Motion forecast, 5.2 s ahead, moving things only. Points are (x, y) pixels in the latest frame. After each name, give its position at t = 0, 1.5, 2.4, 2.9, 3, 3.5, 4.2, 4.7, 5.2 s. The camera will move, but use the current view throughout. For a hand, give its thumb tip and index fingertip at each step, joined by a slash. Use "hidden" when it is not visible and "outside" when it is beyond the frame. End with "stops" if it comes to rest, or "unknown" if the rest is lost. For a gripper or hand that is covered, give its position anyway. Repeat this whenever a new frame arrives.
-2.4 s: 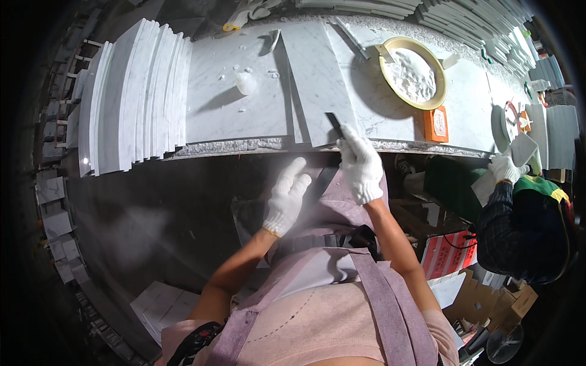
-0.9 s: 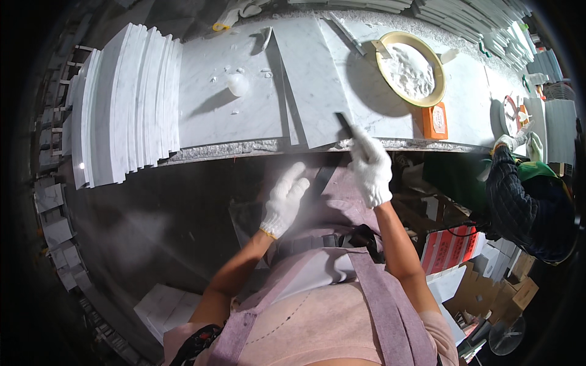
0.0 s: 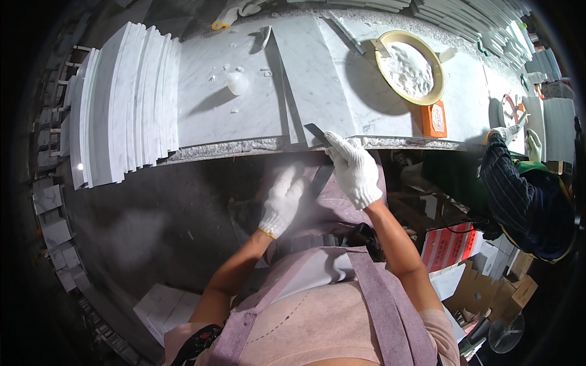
silver utility knife blade: (318, 135) (337, 153) (309, 164) (293, 170) (288, 164) (266, 136) (262, 137) stops
black metal scraper: (380, 48) (380, 48) (380, 48) (340, 77) (332, 83) (287, 121) (276, 129) (270, 134) hidden
left hand: (302, 181)/(296, 165) (324, 193)/(319, 198) (308, 166)/(312, 168) (287, 181)/(293, 180) (285, 179)/(288, 167) (268, 161)/(268, 152) (258, 156)/(260, 154) stops
right hand: (335, 147)/(327, 129) (352, 173)/(356, 153) (375, 91)/(386, 77) (375, 47)/(376, 45) (379, 47)/(378, 45) (311, 121)/(313, 115) (283, 163)/(273, 145) (281, 164)/(272, 145) (279, 162)/(270, 141)

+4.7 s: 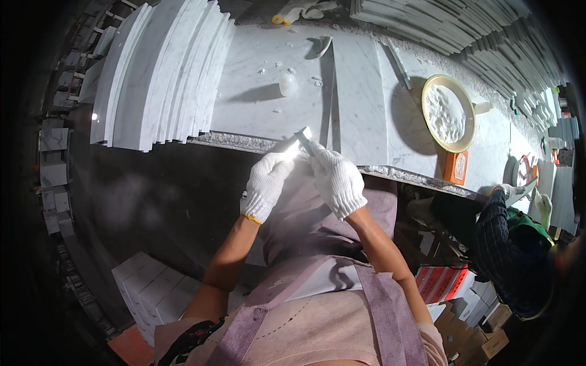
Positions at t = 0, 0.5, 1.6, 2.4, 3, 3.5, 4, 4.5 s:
silver utility knife blade: (295, 143) (295, 143) (290, 144) (290, 140) (288, 137) (294, 138) (292, 132) (289, 126)
black metal scraper: (305, 142) hidden (304, 137) (306, 136) (308, 134) (315, 139) (321, 143) (415, 146)
left hand: (288, 163)/(288, 161) (285, 160)/(287, 159) (280, 156)/(281, 157) (280, 156)/(280, 156) (274, 154)/(271, 143) (278, 158)/(276, 147) (275, 154)/(269, 142) (276, 150)/(269, 141)
right hand: (309, 173)/(305, 153) (308, 171)/(305, 149) (307, 162)/(305, 144) (303, 165)/(300, 148) (315, 157)/(314, 134) (310, 169)/(299, 145) (326, 166)/(336, 141) (421, 171)/(422, 154)

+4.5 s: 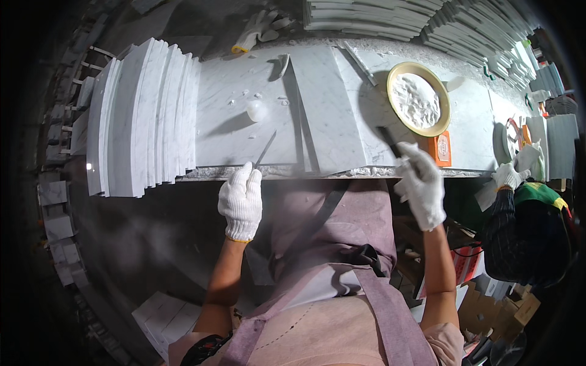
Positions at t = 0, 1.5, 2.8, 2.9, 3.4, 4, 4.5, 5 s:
silver utility knife blade: (266, 149) (380, 180) (388, 192) (393, 192) (393, 182) (390, 170) (388, 169) (394, 181)
black metal scraper: (389, 141) (423, 121) stops
curled sandpaper scrap: (284, 65) (284, 65) hidden hidden (319, 84) (349, 160) (355, 151) (343, 165)
left hand: (258, 174)/(250, 167) (318, 247)/(311, 237) (286, 79)/(274, 72) (283, 75)/(272, 67) (309, 92)/(306, 87) (342, 167)/(349, 162) (343, 165)/(349, 160) (339, 170)/(344, 166)
right hand: (401, 164)/(399, 146) (371, 197)/(360, 198) (384, 209)/(373, 210) (387, 209)/(376, 210) (385, 197)/(374, 196) (378, 180)/(368, 180) (380, 182)/(370, 186) (383, 190)/(376, 197)

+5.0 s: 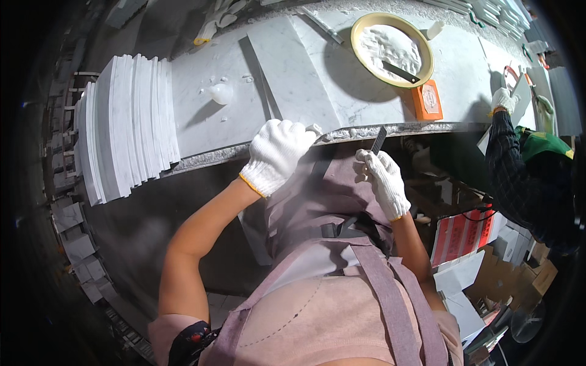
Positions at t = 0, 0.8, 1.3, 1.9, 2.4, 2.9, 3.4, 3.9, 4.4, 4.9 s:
white marble tile: (291, 73) (291, 73) (291, 73) (288, 70) (281, 76) (282, 77) (279, 72) (285, 58) (311, 0) (312, 8)
silver utility knife blade: (378, 141) (373, 138) (370, 125) (346, 120) (329, 136) (328, 133) (349, 121) (387, 116) (386, 59) (323, 1)
curled sandpaper scrap: (314, 131) (249, 39) (243, 40) (242, 44) (242, 44) (242, 44) (242, 44) (242, 44) hidden hidden
left hand: (312, 137)/(317, 132) (248, 57)/(246, 48) (257, 60)/(248, 52) (293, 143)/(277, 122) (267, 133)/(268, 123) (264, 130)/(269, 124) (272, 99)/(281, 101) (284, 82)/(290, 77) (272, 16)/(309, 26) (271, 22)/(299, 26)
right hand: (366, 152)/(361, 161) (364, 157)/(355, 155) (359, 142)/(353, 136) (340, 138)/(337, 138) (323, 158)/(321, 157) (321, 156)/(319, 154) (328, 144)/(330, 121) (371, 131)/(359, 127) (380, 91)/(384, 64) (356, 40)/outside

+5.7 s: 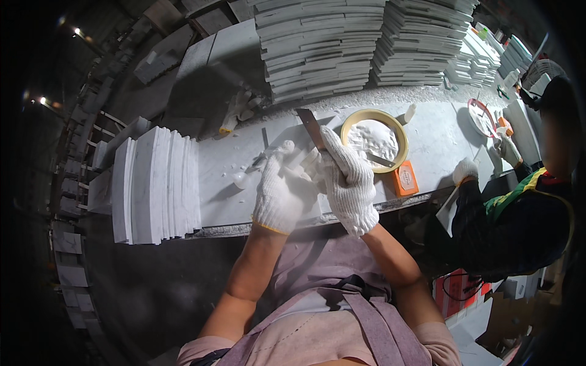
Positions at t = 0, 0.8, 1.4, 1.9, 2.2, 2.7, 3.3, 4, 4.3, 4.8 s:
white marble tile: (302, 146) (304, 140) (310, 141) (287, 126) (278, 105) (257, 94) (278, 128) (301, 191) (279, 201) (150, 201)
silver utility knife blade: (311, 128) (308, 134) (329, 115) (330, 127) (329, 87) (286, 66) (310, 88) (372, 201) (374, 243) (350, 241)
left hand: (284, 148)/(296, 147) (284, 150)/(302, 144) (284, 152)/(296, 149) (259, 136)/(277, 125) (252, 116)/(279, 111) (237, 123)/(261, 114) (265, 155)/(290, 156) (285, 189)/(289, 184) (270, 219)/(265, 204) (142, 213)/(144, 204)
right hand: (332, 169)/(325, 126) (329, 168)/(323, 132) (332, 160)/(336, 119) (338, 159)/(335, 139) (329, 107)/(318, 108) (289, 82)/(282, 92) (311, 106)/(303, 111) (372, 215)/(363, 217) (372, 254)/(369, 257) (351, 252)/(348, 253)

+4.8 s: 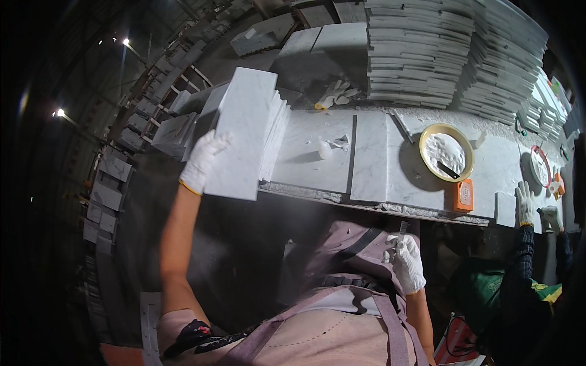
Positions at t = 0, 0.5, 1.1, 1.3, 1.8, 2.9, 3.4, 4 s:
white marble tile: (241, 131) (223, 122) (226, 121) (208, 123) hidden hidden hidden hidden
left hand: (228, 139)/(231, 134) (209, 124)/(216, 123) (219, 120)/(217, 122) (202, 107)/(196, 99) (266, 150)/(264, 127) (363, 207)/(367, 193) (393, 130)/(387, 111) (371, 237)/(374, 228)

